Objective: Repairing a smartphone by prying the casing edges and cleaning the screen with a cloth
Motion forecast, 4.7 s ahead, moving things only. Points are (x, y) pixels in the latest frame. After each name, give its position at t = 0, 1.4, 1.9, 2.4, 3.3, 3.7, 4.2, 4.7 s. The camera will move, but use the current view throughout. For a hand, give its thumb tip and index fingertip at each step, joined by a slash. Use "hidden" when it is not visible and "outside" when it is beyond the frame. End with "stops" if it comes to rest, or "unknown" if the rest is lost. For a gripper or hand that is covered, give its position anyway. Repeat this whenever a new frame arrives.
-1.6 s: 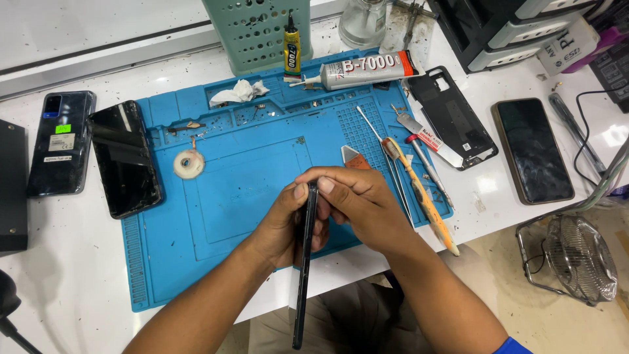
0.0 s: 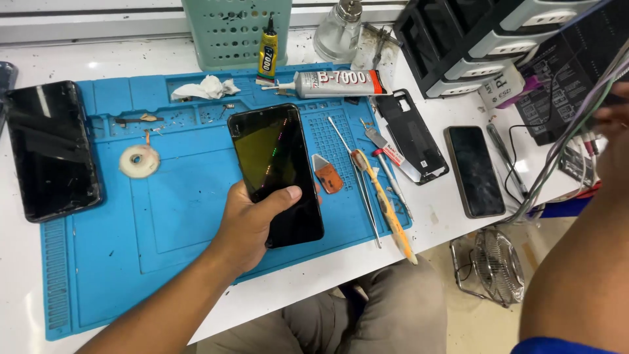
black smartphone with green sticker: (276, 175) (282, 182) (284, 183) (284, 178) (299, 189) (306, 193) (305, 202) (306, 209)
left hand: (298, 190)/(303, 173) (301, 195)/(311, 184) (304, 194)/(310, 182) (284, 178)/(302, 179) (303, 192)/(309, 195) (323, 215)/(318, 193) (319, 219)/(314, 206) (319, 233)/(324, 219)
right hand: (602, 87)/(603, 88) (545, 82)/(548, 83) (539, 92)/(541, 97) unknown

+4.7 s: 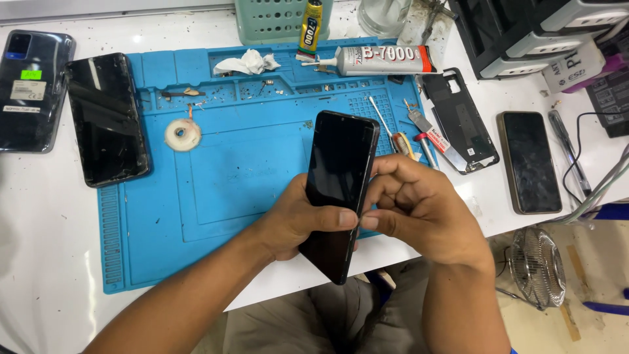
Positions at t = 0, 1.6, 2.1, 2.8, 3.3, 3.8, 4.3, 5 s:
black smartphone with green sticker: (340, 194) (317, 143) (326, 153) (326, 154) (326, 151) (314, 138) (317, 137) (320, 140)
left hand: (353, 219)/(358, 205) (325, 176)/(325, 151) (331, 188)/(330, 159) (330, 189)/(330, 159) (328, 185)/(329, 154) (279, 140)/(317, 143) (292, 144)/(305, 161) (297, 148)/(299, 170)
right hand: (363, 220)/(362, 177) outside (624, 40)/(621, 43) outside/(625, 66) outside (442, 141)/(436, 127) (357, 210)/(347, 168) (348, 218)/(343, 172)

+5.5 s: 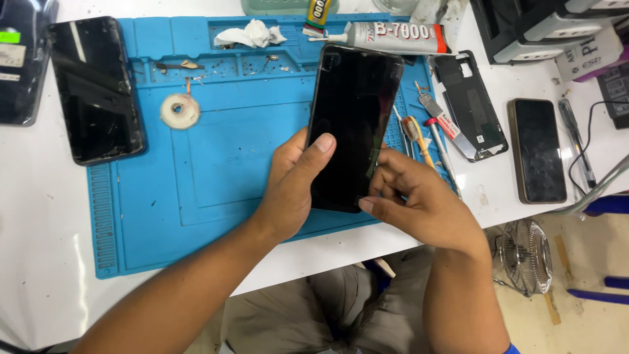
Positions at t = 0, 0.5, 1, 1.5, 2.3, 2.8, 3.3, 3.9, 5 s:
black smartphone with green sticker: (352, 128) (344, 130) (334, 127) (342, 133) (335, 141) (312, 130) (268, 115) (255, 109) (326, 117)
left hand: (329, 136)/(340, 149) (341, 140)/(348, 139) (334, 127)/(333, 146) (331, 127)/(352, 140) (328, 133)/(334, 182) (318, 149)/(329, 177) (264, 122)/(290, 149) (248, 116)/(281, 145) (315, 128)/(315, 161)
right hand: (361, 202)/(374, 191) (347, 203)/(355, 177) (367, 205)/(364, 148) (362, 210)/(366, 159) (303, 221)/(338, 189) (340, 196)/(332, 188) (332, 206)/(313, 184) (318, 217)/(305, 176) (355, 180)/(339, 171)

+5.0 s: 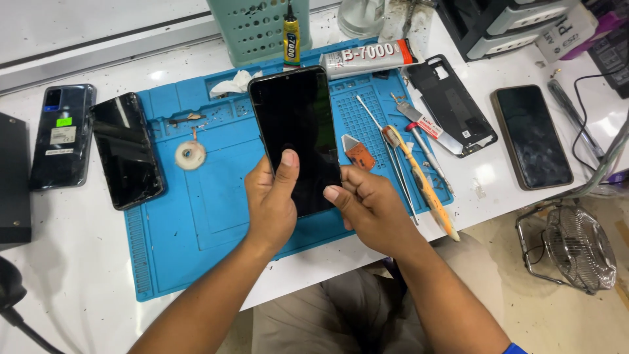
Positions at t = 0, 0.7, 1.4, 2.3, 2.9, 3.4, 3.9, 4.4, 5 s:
black smartphone with green sticker: (297, 141) (289, 176) (291, 184) (287, 173) (298, 179) (311, 188) (309, 187) (311, 189) (325, 186)
crumpled white tissue: (234, 84) (234, 84) (234, 84) (288, 206) (296, 196) (331, 153) (332, 157) (336, 161) (366, 184)
left hand: (287, 152)/(292, 179) (246, 134)/(299, 133) (240, 140)/(276, 118) (242, 141)/(299, 131) (258, 149)/(317, 139) (290, 174)/(310, 171) (292, 186)/(311, 179) (289, 181)/(318, 160) (336, 204)/(316, 128)
right hand: (333, 191)/(319, 185) (330, 221)/(337, 214) (217, 111)/(239, 105) (292, 204)/(284, 202) (301, 190)/(296, 194) (326, 157)/(322, 149) (324, 159)/(322, 148) (324, 164)/(322, 152) (364, 188)/(353, 177)

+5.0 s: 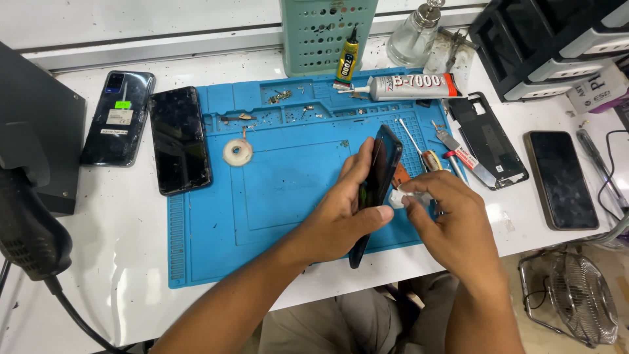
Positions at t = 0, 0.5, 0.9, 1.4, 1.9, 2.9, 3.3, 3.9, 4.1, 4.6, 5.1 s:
black smartphone with green sticker: (375, 193) (384, 194) (373, 207) (369, 195) (367, 196) (356, 198) (352, 203) (358, 245) (373, 193) (361, 169) (359, 187)
left hand: (386, 211)/(371, 138) (398, 218)/(382, 142) (386, 203)/(404, 166) (360, 172)/(399, 166) (358, 178)/(394, 165) (341, 180)/(385, 173) (333, 179)/(386, 171) (347, 182)/(408, 226) (285, 145)/(398, 176) (358, 172)/(365, 153) (359, 184)/(356, 175)
right hand: (408, 200)/(400, 188) (417, 196)/(432, 163) (423, 194)/(450, 153) outside outside (590, 87)/(592, 90) (627, 123)/(616, 126) (389, 216)/(374, 200) (426, 176)/(422, 166) (387, 221)/(399, 198) (424, 217)/(428, 176)

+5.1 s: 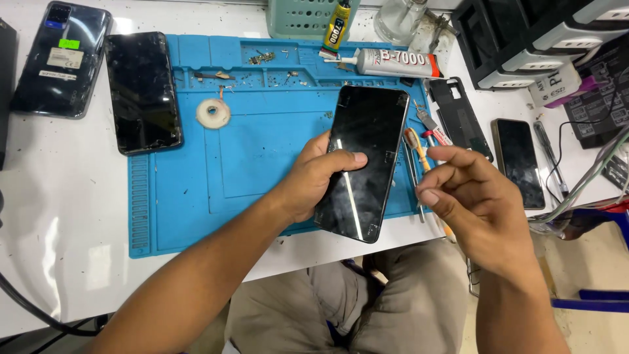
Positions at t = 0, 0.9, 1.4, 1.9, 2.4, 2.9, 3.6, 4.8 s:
black smartphone with green sticker: (362, 163) (371, 174) (373, 174) (374, 173) (371, 175) (371, 184) (370, 192) (391, 198)
left hand: (363, 160)/(358, 151) (373, 176)/(371, 166) (373, 177)/(371, 166) (373, 176)/(374, 167) (385, 174)/(370, 175) (394, 175)/(384, 179) (404, 198)/(395, 181) (342, 124)/(391, 163)
right hand: (426, 195)/(431, 155) (410, 218)/(407, 178) (395, 219)/(398, 167) (394, 216)/(405, 170) (384, 206)/(402, 166) (401, 225)/(401, 175) (378, 233)/(378, 193) (456, 195)/(438, 171)

